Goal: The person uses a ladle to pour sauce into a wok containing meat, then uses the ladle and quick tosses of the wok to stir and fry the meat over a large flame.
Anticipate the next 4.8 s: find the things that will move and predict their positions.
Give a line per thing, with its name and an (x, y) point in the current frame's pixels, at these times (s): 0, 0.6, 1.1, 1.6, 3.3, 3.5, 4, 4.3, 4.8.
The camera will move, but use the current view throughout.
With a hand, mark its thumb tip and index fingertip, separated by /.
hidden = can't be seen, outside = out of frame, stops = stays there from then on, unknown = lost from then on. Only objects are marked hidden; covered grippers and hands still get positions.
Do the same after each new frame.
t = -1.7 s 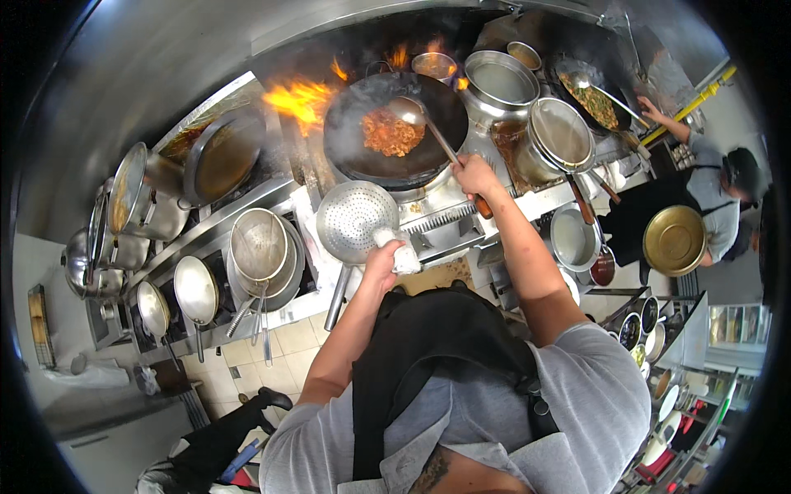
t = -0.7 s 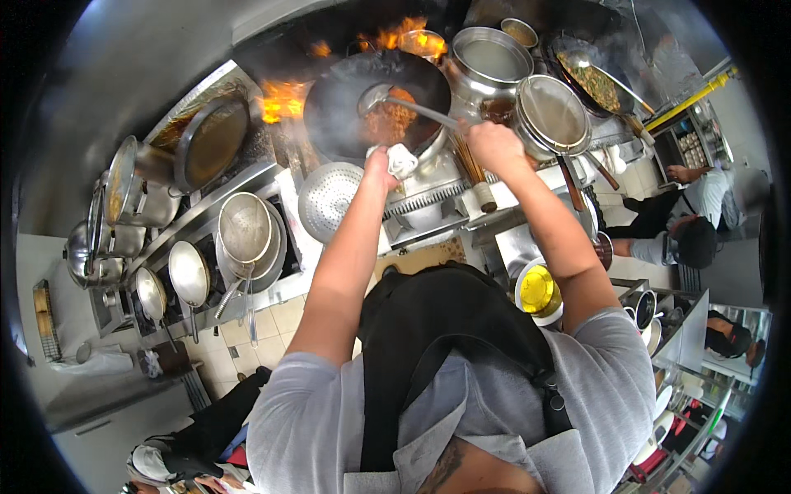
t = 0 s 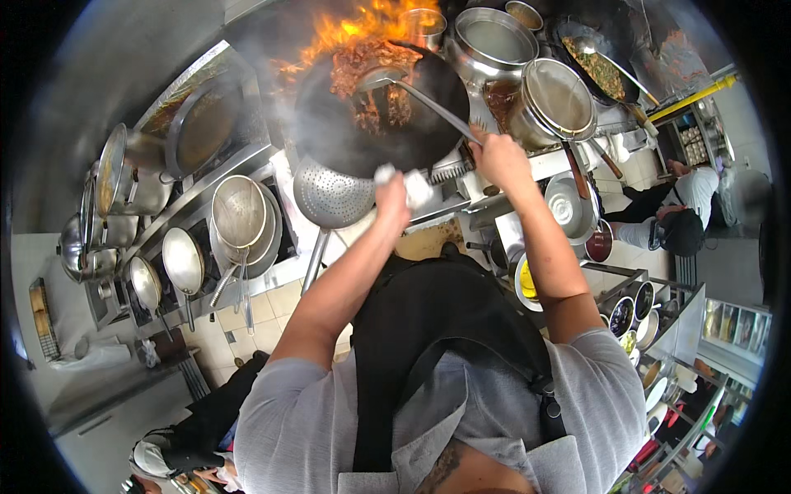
large black wok: (381, 109) (385, 118) (375, 88) (374, 88) (368, 98) (372, 107) (379, 116) (360, 93) (369, 90)
long metal ladle with wooden handle: (426, 104) (430, 103) (417, 106) (408, 99) (410, 108) (423, 114) (431, 114) (441, 99) (489, 141)
white cloth: (412, 186) (411, 202) (386, 149) (388, 249) (397, 154) (405, 179) (408, 199) (381, 141) (382, 264)
red sauced meat pieces: (374, 79) (380, 93) (374, 94) (368, 94) (364, 84) (367, 75) (381, 89) (371, 90) (372, 90)
left hand: (398, 169)/(400, 163) (401, 182)/(399, 175) (371, 133)/(383, 134) (381, 239)/(383, 234) (382, 143)/(390, 141) (395, 166)/(397, 161) (394, 177)/(394, 171) (366, 130)/(377, 129) (388, 245)/(393, 248)
right hand: (476, 145)/(480, 139) (476, 145)/(479, 134) (439, 130)/(435, 128) (433, 130)/(429, 127) (464, 137)/(466, 132) (481, 156)/(480, 142) (467, 165)/(469, 150) (474, 184)/(480, 168) (500, 185)/(502, 169)

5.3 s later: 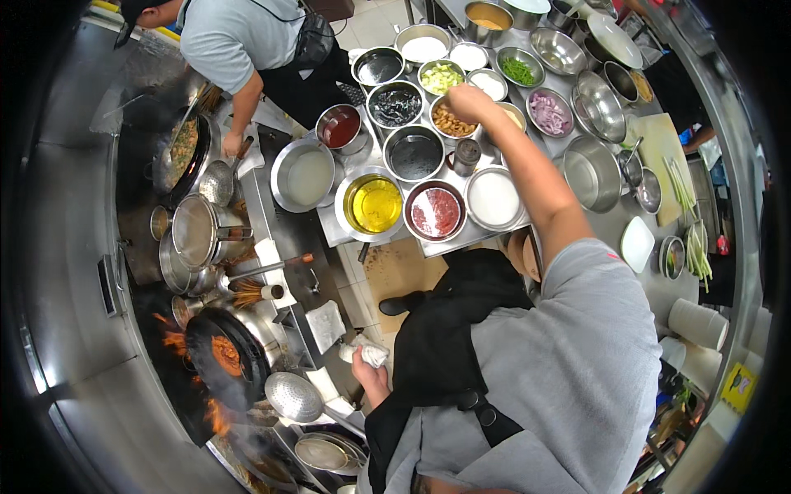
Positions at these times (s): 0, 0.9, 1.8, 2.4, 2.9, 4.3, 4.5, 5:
large black wok: (226, 358) (226, 358) (226, 358) (226, 358) (226, 358) (224, 376) (226, 374) (225, 370)
long metal ladle with wooden handle: (262, 270) (262, 270) (262, 270) (262, 270) (262, 270) (240, 330) stops
white cloth: (370, 352) (375, 342) (332, 354) (332, 389) (281, 368) hidden hidden hidden
left hand: (357, 348)/(361, 344) (363, 335)/(367, 332) (323, 354)/(323, 348) (322, 391)/(322, 385) (271, 378)/(269, 367) (265, 361)/(264, 356) (252, 363)/(250, 358) (257, 365)/(257, 357)
right hand: (445, 116)/(435, 110) (451, 125)/(448, 123) (196, 342)/(191, 341) (323, 312)/(327, 306) (307, 289)/(308, 280) (245, 326)/(235, 321) (242, 328)/(235, 321) (250, 340)/(249, 336)

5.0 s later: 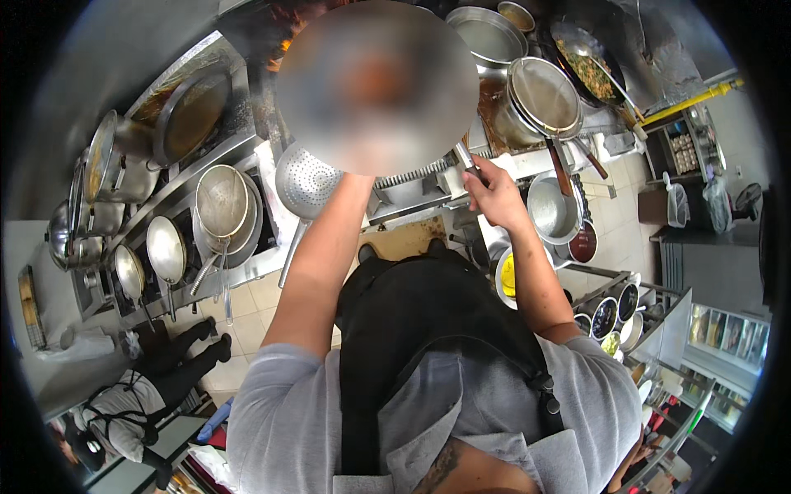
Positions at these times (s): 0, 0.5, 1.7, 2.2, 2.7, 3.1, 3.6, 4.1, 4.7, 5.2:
large black wok: (376, 86) (365, 77) (366, 76) (373, 90) (368, 93) (359, 84) (362, 81) (366, 81) stops
long metal ladle with wooden handle: (457, 143) (432, 129) (395, 85) (447, 115) (419, 102) (408, 108) (417, 83) (400, 98) (407, 75) (422, 93)
white cloth: hidden (367, 208) (381, 150) (399, 144) (391, 162) (381, 143) (382, 133) (364, 215) (367, 200) (382, 141)
red sauced meat pieces: hidden hidden (362, 81) (378, 90) (365, 69) (365, 79) stops
left hand: (368, 126)/(378, 127) (359, 188)/(365, 188) (368, 134)/(383, 134) (386, 128)/(390, 126) (377, 149)/(381, 145) (373, 135)/(378, 134) (365, 122)/(375, 122) (354, 201)/(361, 199) (359, 185)/(365, 184) (370, 125)/(383, 126)
right hand: (464, 176)/(461, 167) (431, 141)/(433, 143) (424, 118)/(424, 110) (520, 153)/(513, 138) (487, 154)/(482, 134) (464, 151)/(463, 137) (457, 148)/(456, 147) (426, 124)/(425, 134) (429, 117)/(433, 124) (449, 133)/(452, 143)

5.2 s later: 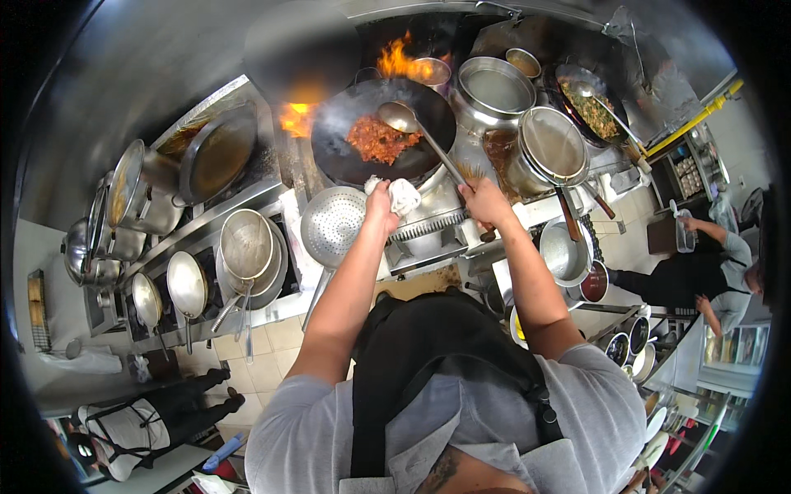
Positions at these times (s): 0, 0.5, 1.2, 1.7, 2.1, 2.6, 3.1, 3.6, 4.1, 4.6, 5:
large black wok: (383, 133) (386, 134) (383, 141) (387, 154) (392, 166) (389, 145) (381, 133) (394, 160) (388, 142) (380, 131) (380, 135)
long metal ladle with wooden handle: (435, 148) (429, 125) (432, 156) (445, 183) (440, 161) (437, 159) (450, 168) (437, 155) (434, 164) (446, 170) (520, 327)
white cloth: (399, 195) (413, 184) (407, 190) (414, 203) (421, 238) (413, 214) (399, 185) (425, 238) (413, 197) (393, 183) (397, 290)
red sauced meat pieces: (382, 138) (384, 136) (390, 145) (387, 148) (393, 109) (390, 124) (392, 134) (385, 105) (387, 138) stops
left hand: (387, 180)/(400, 180) (400, 174)/(411, 173) (395, 183)/(401, 181) (396, 185)/(401, 182) (405, 214)/(405, 208) (397, 200)/(402, 199) (384, 174)/(393, 171) (409, 216)/(408, 210) (399, 192)/(402, 188) (377, 170)/(384, 169) (400, 271)/(406, 273)
right hand: (462, 187)/(465, 196) (449, 164)/(453, 166) (485, 181)/(489, 178) (506, 208)/(507, 201) (492, 210)/(492, 199) (480, 198)/(485, 196) (507, 200)/(503, 191) (483, 206)/(486, 197) (478, 206)/(482, 203) (471, 247)/(476, 253) (482, 385)/(481, 391)

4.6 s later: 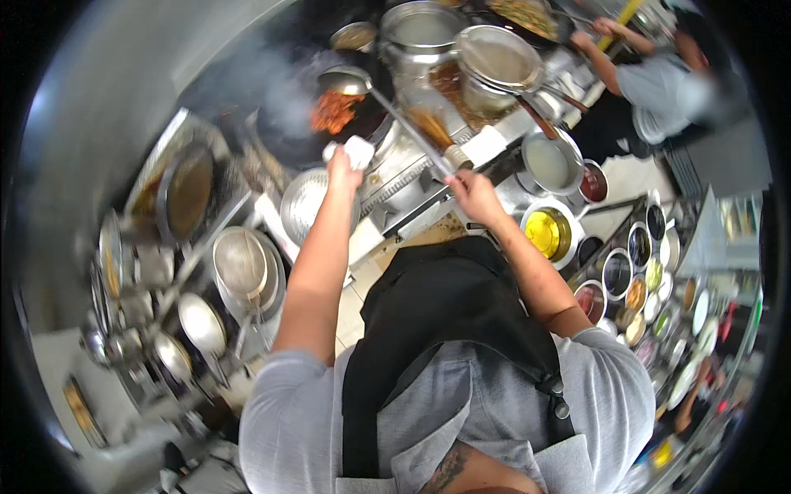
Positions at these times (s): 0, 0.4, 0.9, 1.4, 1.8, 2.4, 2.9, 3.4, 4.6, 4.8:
large black wok: (325, 109) (327, 113) (327, 113) (327, 113) (327, 113) (326, 113) (328, 107) (344, 130) (346, 126) (342, 123)
long metal ladle with wooden handle: (395, 117) (531, 249) (538, 272) (563, 285) (453, 169) (353, 97) (390, 114) (370, 110) (379, 120) (384, 125)
white cloth: (356, 152) (395, 252) (443, 303) (413, 311) (398, 275) (365, 160) (371, 152) (402, 195) (399, 191) (393, 179)
red sauced meat pieces: (335, 110) (331, 113) (331, 113) (331, 113) (331, 113) (332, 114) (325, 110) (317, 88) (328, 102) (317, 97)
left hand: (336, 146)/(343, 142) (391, 232)/(397, 232) (452, 292)/(453, 293) (416, 300)/(417, 295) (395, 264)/(396, 259) (343, 152)/(356, 148) (355, 142)/(359, 139) (379, 178)/(379, 173) (379, 174)/(382, 170) (375, 172)/(377, 167)
right hand: (448, 182)/(457, 187) (514, 320)/(515, 326) (505, 302)/(502, 300) (538, 333)/(525, 342) (484, 271)/(483, 287) (407, 163)/(426, 166) (458, 135)/(455, 119) (429, 142)/(430, 129) (440, 154)/(440, 140) (455, 165)/(449, 143)

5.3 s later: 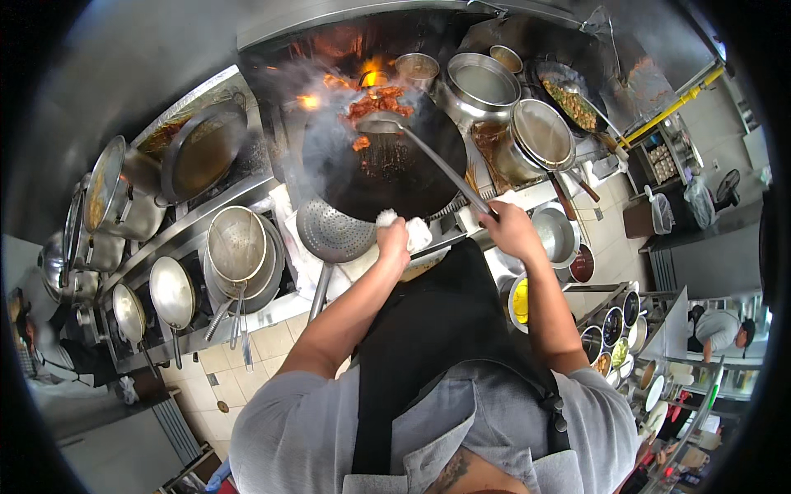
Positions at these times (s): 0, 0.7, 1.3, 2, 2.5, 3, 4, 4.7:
large black wok: (384, 153) (396, 118) (390, 130) (415, 163) (444, 203) (397, 140) (393, 131) (386, 133)
long metal ladle with wooden handle: (433, 156) (425, 146) (426, 150) (496, 241) (518, 270) (480, 193) (476, 236) (511, 491)
white cloth: (414, 232) (399, 186) (407, 196) (427, 271) (433, 283) (412, 209) (382, 199) (401, 184)
red sauced meat pieces: (376, 104) (389, 85) (390, 108) (446, 192) (487, 217) (444, 136) (471, 147) (577, 480)
left hand: (404, 215)/(399, 203) (418, 190)/(421, 196) (392, 167)/(409, 165) (423, 258)/(423, 246) (423, 261)/(430, 260) (400, 189)/(412, 189) (377, 180)/(380, 183) (409, 169)/(419, 177)
right hand: (485, 216)/(489, 211) (438, 190)/(430, 197) (456, 163)/(438, 170) (544, 257)/(516, 263) (555, 295)/(532, 300) (520, 229)/(495, 228) (500, 306)/(476, 289) outside

